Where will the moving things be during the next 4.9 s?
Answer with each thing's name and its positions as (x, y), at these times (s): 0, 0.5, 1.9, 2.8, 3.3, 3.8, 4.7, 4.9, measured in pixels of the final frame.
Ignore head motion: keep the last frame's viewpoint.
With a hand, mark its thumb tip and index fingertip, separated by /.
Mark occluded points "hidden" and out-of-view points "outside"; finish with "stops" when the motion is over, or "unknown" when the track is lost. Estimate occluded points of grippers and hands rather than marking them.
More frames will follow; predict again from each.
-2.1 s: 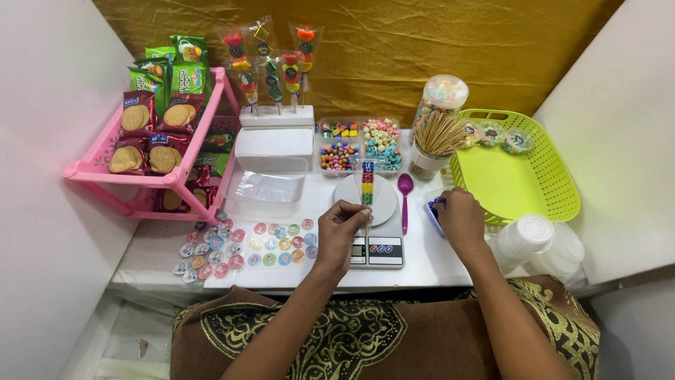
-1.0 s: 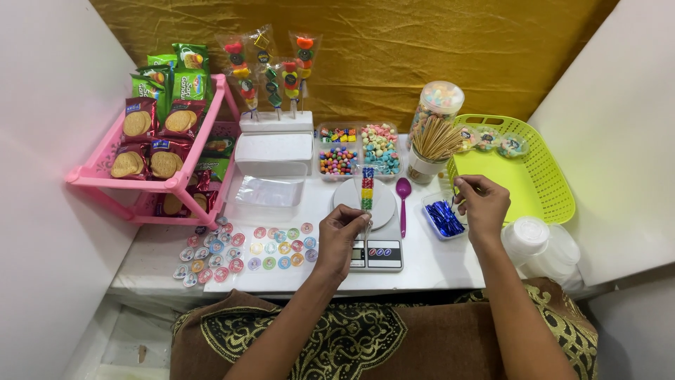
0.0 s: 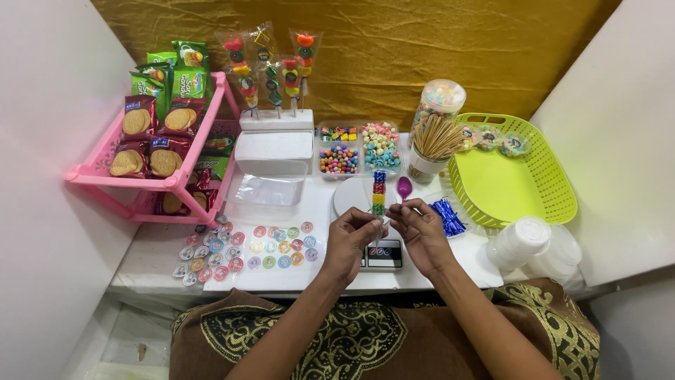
wrapped rainbow bead skewer: (379, 199) (377, 200) (370, 195) (374, 196) (386, 217) (400, 241) (386, 201) (380, 198)
blue metallic twist tie: (388, 216) (384, 221) (378, 215) (381, 215) hidden hidden (378, 221) (374, 221)
left hand: (379, 223)/(374, 221) (380, 222)/(370, 215) (370, 217)/(361, 208) (371, 218)/(367, 213) (388, 234)/(385, 232) (389, 248)/(394, 247) (377, 222)/(375, 217) (373, 220)/(371, 216)
right hand: (405, 208)/(405, 205) (403, 214)/(401, 212) (398, 217)/(399, 216) (390, 216)/(386, 216) (385, 221)/(381, 228) (394, 227)/(400, 233) (380, 224)/(378, 221) (381, 222)/(377, 223)

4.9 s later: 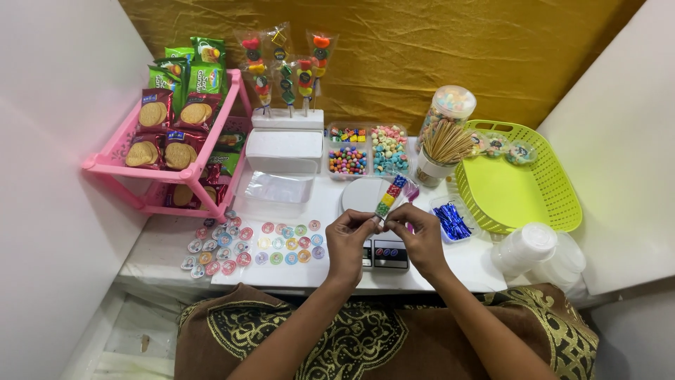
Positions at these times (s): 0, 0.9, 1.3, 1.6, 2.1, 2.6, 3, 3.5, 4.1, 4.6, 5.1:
wrapped rainbow bead skewer: (387, 201) (417, 239) (436, 266) (423, 230) (383, 206) (388, 208) (389, 207) (389, 207) (387, 217) (383, 218) (380, 218)
left hand: (379, 222)/(378, 217) (392, 234)/(393, 234) (414, 257)/(411, 268) (400, 239)/(400, 235) (372, 225)/(371, 223) (374, 227)/(376, 226) (373, 227)/(374, 226) (379, 229)/(375, 226) (384, 222)/(380, 219) (374, 222)/(380, 220) (374, 219)/(378, 220)
right hand: (387, 224)/(384, 225) (395, 219)/(396, 225) (420, 253)/(420, 257) (415, 232)/(398, 233) (374, 225)/(372, 228) (379, 227)/(378, 230) (379, 229)/(378, 230) (391, 222)/(388, 222) (392, 220)/(390, 211) stops

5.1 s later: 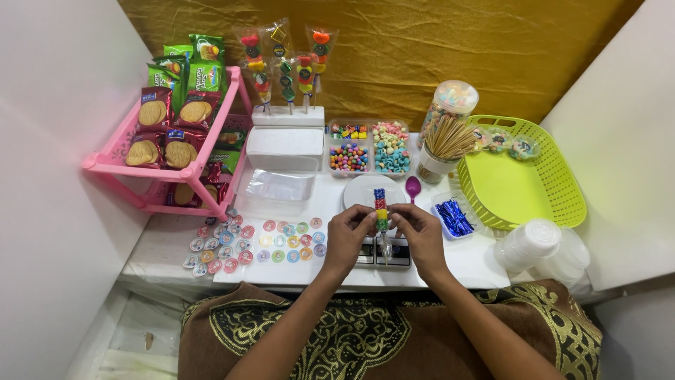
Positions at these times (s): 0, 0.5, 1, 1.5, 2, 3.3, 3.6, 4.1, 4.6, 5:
round pink sticker: (315, 223) (315, 223) (315, 223) (315, 223) (315, 223) (315, 223) (317, 225) (333, 219) (367, 222) (375, 223)
left hand: (375, 215)/(379, 216) (370, 211)/(370, 212) (384, 225)/(374, 208) (377, 214)/(372, 212) (310, 215)/(315, 212) (307, 223)/(310, 217) (308, 222)/(311, 219) (326, 220)/(325, 218) (361, 226)/(363, 223) (368, 229)/(369, 226)
right hand: (394, 216)/(388, 207) (379, 231)/(377, 229) (383, 230)/(384, 227) (387, 227)/(385, 224) (396, 226)/(394, 224) (327, 285)/(327, 250) (327, 285)/(328, 250) (329, 277)/(330, 248) (367, 225)/(368, 217) (376, 217)/(372, 215)

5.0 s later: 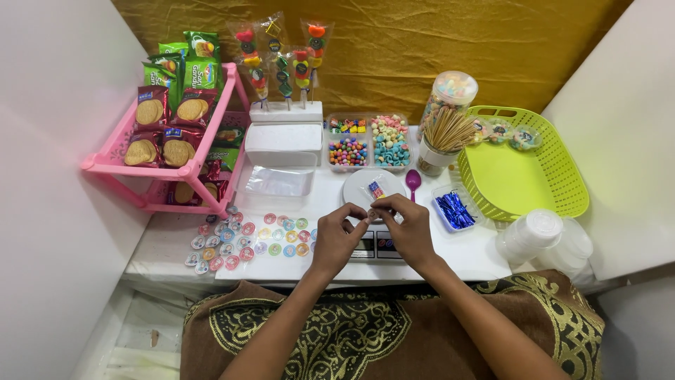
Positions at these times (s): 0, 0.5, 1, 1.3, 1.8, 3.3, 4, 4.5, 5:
wrapped rainbow bead skewer: (378, 193) (378, 193) (378, 193) (378, 193) (378, 193) (369, 222) stops
round pink sticker: (372, 215) (370, 214) (383, 196) (379, 193) (377, 194) (371, 211) stops
left hand: (367, 222)/(368, 219) (365, 217)/(367, 219) (387, 234)/(383, 215) (392, 238)/(382, 208) (394, 233)/(376, 205) (373, 211)/(369, 209) (369, 212)/(367, 215) (370, 212)/(369, 206) (372, 214)/(371, 203)
right hand: (375, 210)/(370, 208) (372, 214)/(368, 209) (383, 194)/(381, 194) (379, 191)/(376, 192) (378, 193)/(377, 193) (369, 210)/(374, 183) (369, 216)/(374, 188) (375, 212)/(380, 188) (377, 211)/(382, 189)

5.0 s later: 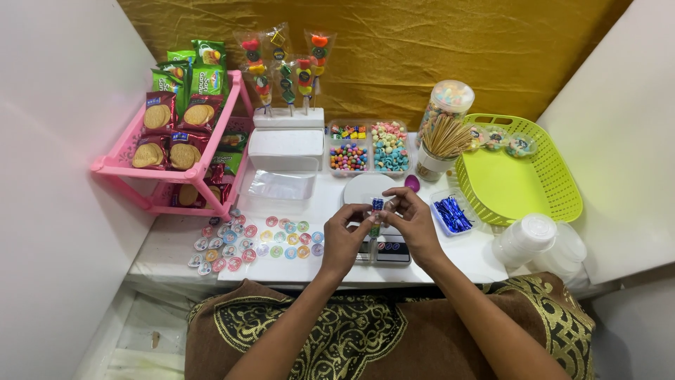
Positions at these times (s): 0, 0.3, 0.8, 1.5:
right hand: (378, 215)/(383, 194) (374, 220)/(380, 196) (375, 221)/(380, 196) (377, 215)/(382, 215)

